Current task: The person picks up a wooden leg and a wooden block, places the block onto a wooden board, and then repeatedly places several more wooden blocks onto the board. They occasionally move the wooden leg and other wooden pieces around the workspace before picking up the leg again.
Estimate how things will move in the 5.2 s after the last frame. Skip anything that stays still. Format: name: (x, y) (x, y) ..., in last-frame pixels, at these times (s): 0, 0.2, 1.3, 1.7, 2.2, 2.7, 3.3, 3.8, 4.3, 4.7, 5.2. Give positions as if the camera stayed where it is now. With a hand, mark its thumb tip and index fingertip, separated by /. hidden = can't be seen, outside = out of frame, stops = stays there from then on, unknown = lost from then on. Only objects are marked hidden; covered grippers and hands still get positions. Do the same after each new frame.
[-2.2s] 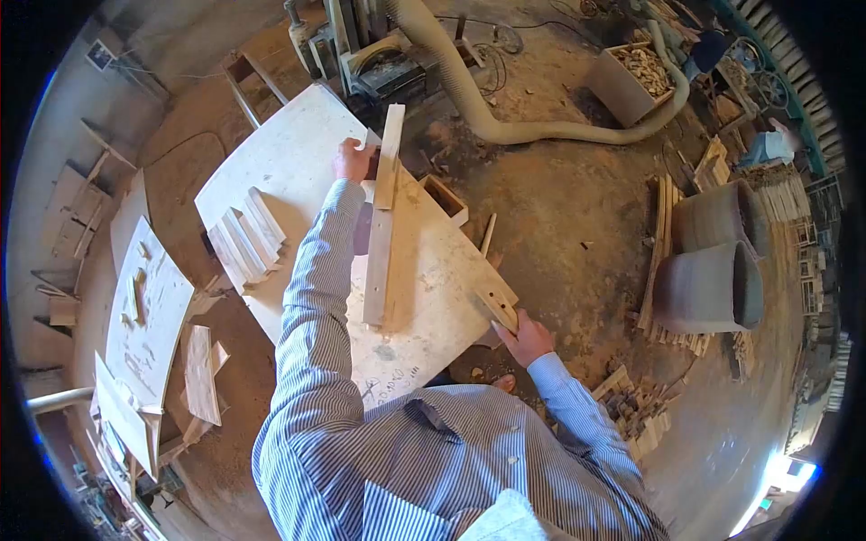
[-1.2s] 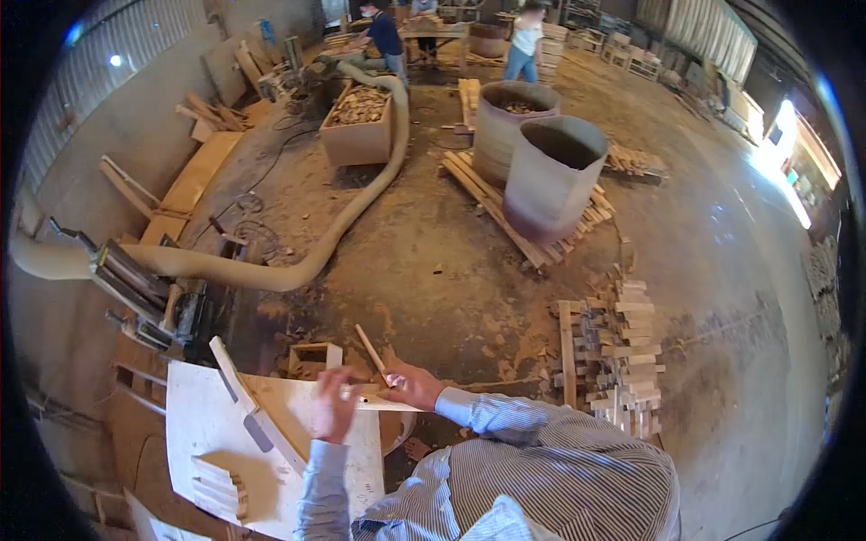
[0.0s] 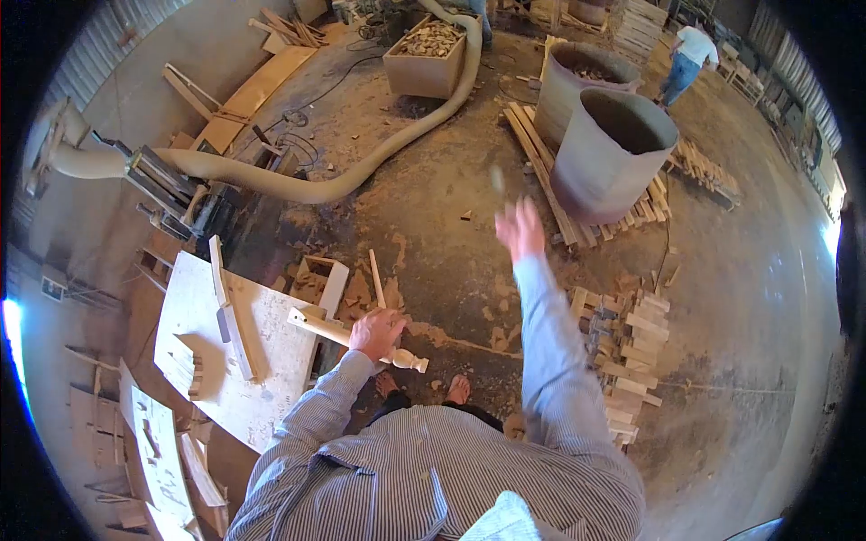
turned wooden leg with holes: (352, 338) (350, 338) (309, 329) (313, 326) (319, 325) (317, 325) (298, 325) (307, 324) stops
small wooden block: (497, 180) (507, 126) hidden hidden hidden hidden hidden hidden hidden hidden hidden
small wooden block: (183, 348) (183, 348) (183, 348) (180, 336) (192, 314) (213, 271) (218, 272) (217, 273) (213, 268) stops
left hand: (404, 324)/(393, 316) (402, 323)/(391, 315) (225, 312)/(217, 309) (191, 337)/(176, 337) (190, 321)/(181, 313) (199, 286)/(197, 280) (209, 286)/(209, 286) stops
right hand: (519, 221)/(520, 215) (504, 136)/(512, 130) (329, 355)/(341, 327) (315, 348)/(340, 324) (319, 346)/(344, 326) (316, 346)/(343, 326) (301, 340)/(316, 322) (311, 338)/(325, 324) (311, 339)/(327, 325) (319, 338)/(333, 321) (318, 338)/(334, 324)

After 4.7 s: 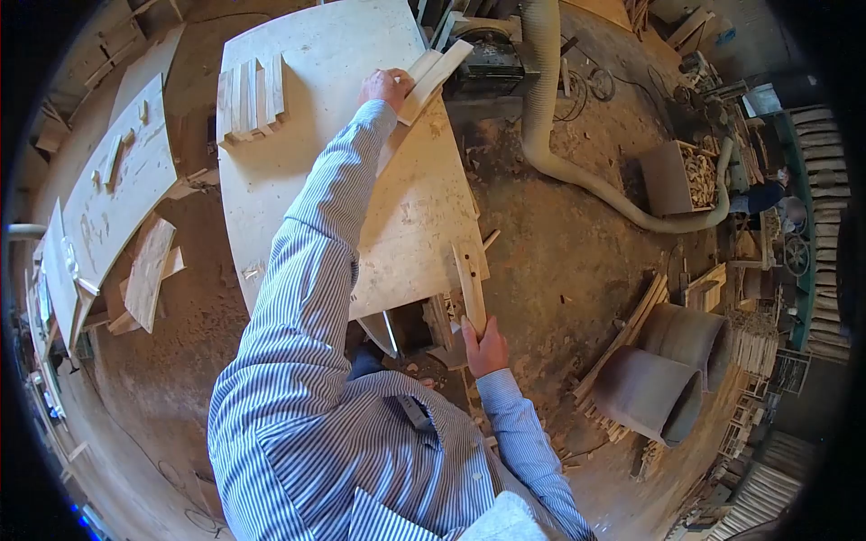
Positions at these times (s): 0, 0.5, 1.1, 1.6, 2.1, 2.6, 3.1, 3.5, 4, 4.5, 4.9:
small wooden block: (421, 68) (419, 68) (404, 53) (420, 70) (431, 59) (429, 59) (423, 63) (424, 64) (426, 55) (427, 63) (434, 56)
left hand: (411, 80)/(405, 75) (410, 78)/(405, 75) (400, 76)/(393, 67) (401, 89)/(395, 90) (416, 74)/(410, 74) (418, 69)/(413, 69) (419, 66)/(412, 64) (416, 71)/(409, 67) (413, 71)/(411, 59) (412, 75)/(406, 77) (421, 66)/(413, 68)

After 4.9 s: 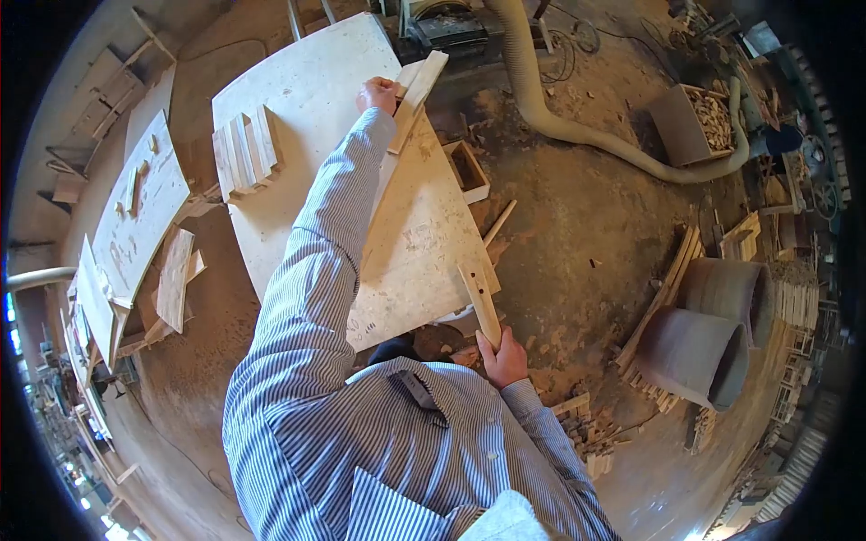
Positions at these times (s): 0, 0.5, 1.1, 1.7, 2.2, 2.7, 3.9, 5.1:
plywood sliding table with fence: (349, 173) (344, 181) (343, 193) (332, 181) (339, 177) (340, 170) (336, 161) (337, 172)
small wooden block: (407, 77) (410, 71) (402, 75) (390, 67) (401, 87) (411, 75) stops
left hand: (399, 83)/(392, 87) (401, 77)/(395, 79) (400, 76)/(394, 77) (390, 79)/(386, 68) (392, 96)/(388, 98) (403, 82)/(399, 83) stops

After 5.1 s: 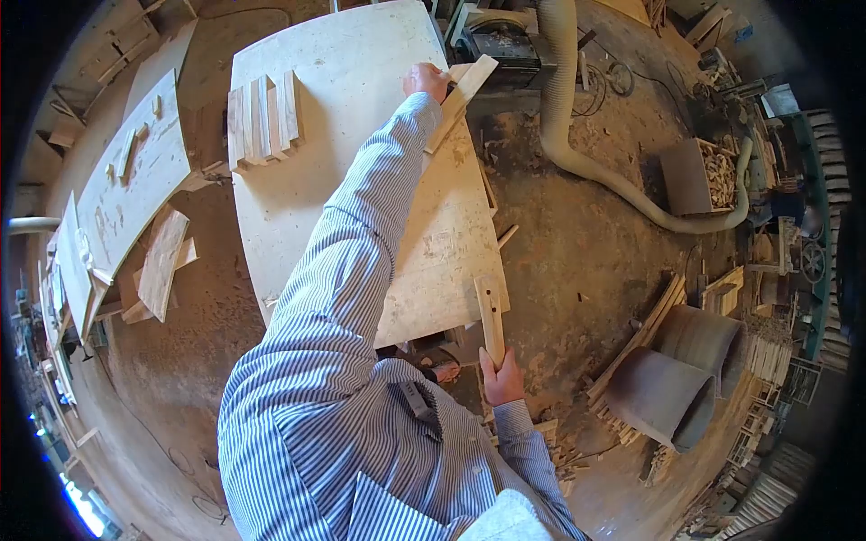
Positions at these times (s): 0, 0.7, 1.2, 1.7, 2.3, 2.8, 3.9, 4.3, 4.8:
turned wooden leg with holes: (492, 327) (491, 322) (492, 324) (492, 325) (495, 330) (538, 274) (528, 303) (502, 318) (497, 309)
plywood sliding table with fence: (365, 160) (363, 156) (368, 160) (366, 161) (360, 172) stops
small wooden block: (288, 108) (288, 108) (288, 108) (288, 108) (288, 108) (288, 108) (288, 108) (287, 101) (308, 103)
left hand: (448, 78)/(441, 78) (450, 74)/(442, 74) (449, 73)/(441, 71) (448, 76)/(440, 76) (442, 83)/(451, 77) (507, 240)/(522, 215) (428, 240)/(430, 205) (318, 129)/(292, 104) (330, 128)/(323, 103)
right hand: (484, 354)/(500, 350) (482, 351)/(505, 343) (483, 351)/(504, 346) (485, 353)/(501, 350) (491, 356)/(505, 354) (524, 286)/(543, 265) (530, 314)/(553, 294) (485, 323)/(524, 295) (481, 317)/(520, 292)

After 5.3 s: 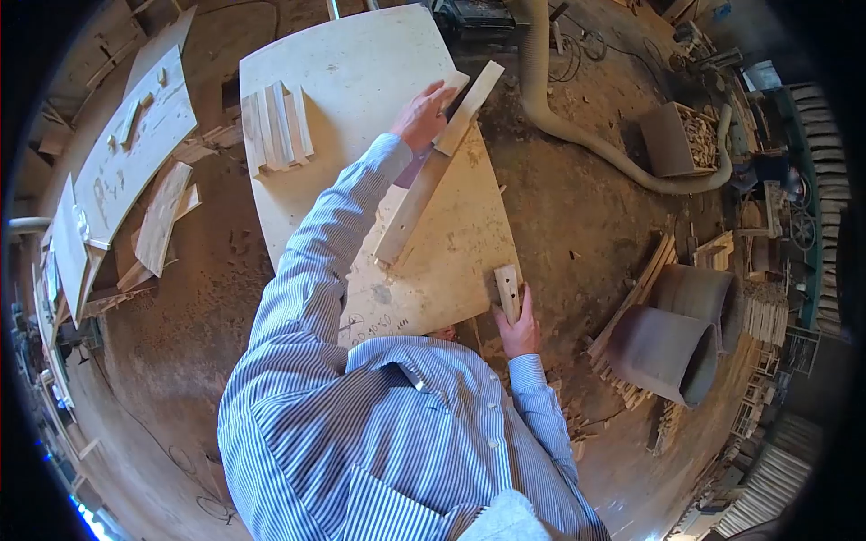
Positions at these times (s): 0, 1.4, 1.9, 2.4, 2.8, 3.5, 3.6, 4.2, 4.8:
plywood sliding table with fence: (382, 169) (389, 170) (382, 171) (388, 181) (391, 187) (393, 184) (391, 184) (399, 172) (397, 188)
left hand: (441, 112)/(452, 87) (448, 108)/(442, 100) (449, 107)/(442, 99) (447, 104)/(441, 96) (443, 108)/(441, 103) (429, 112)/(420, 99) (429, 118)/(418, 112) (447, 98)/(441, 96) (451, 91)/(444, 88)
right hand: (497, 308)/(531, 283) (502, 317)/(516, 320) (499, 313)/(512, 316) (501, 312)/(513, 313) (502, 315)/(513, 316) (505, 318)/(518, 322) (506, 318)/(518, 322) (503, 316)/(515, 320) (496, 312)/(510, 313)

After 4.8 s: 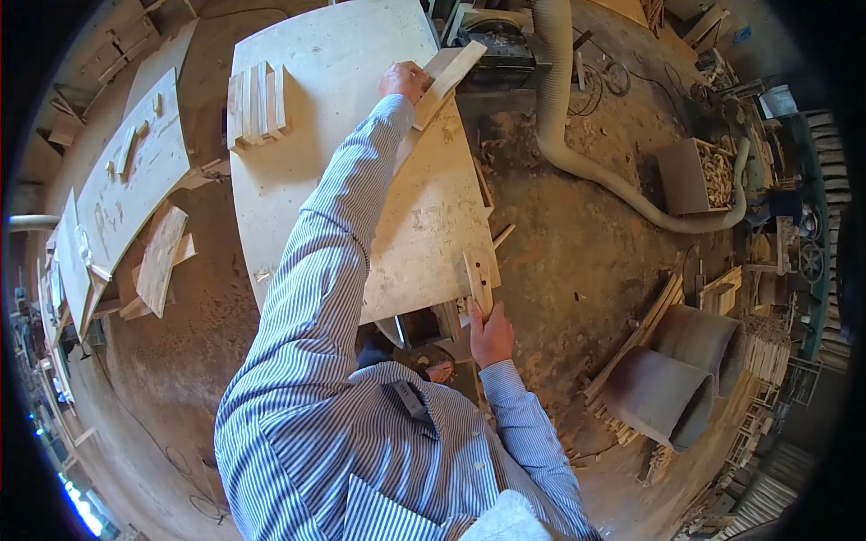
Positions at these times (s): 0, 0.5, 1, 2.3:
turned wooden leg with holes: (482, 288) (481, 285) (483, 290) (540, 396)
plywood sliding table with fence: (359, 151) (361, 181) (369, 163) (474, 301)
left hand: (425, 74)/(419, 73) (429, 71)/(420, 70) (429, 73)/(420, 73) (517, 430)/(527, 419)
right hand: (472, 305)/(490, 310) (473, 304)/(489, 308) (475, 306)/(492, 310) (440, 509)/(442, 503)

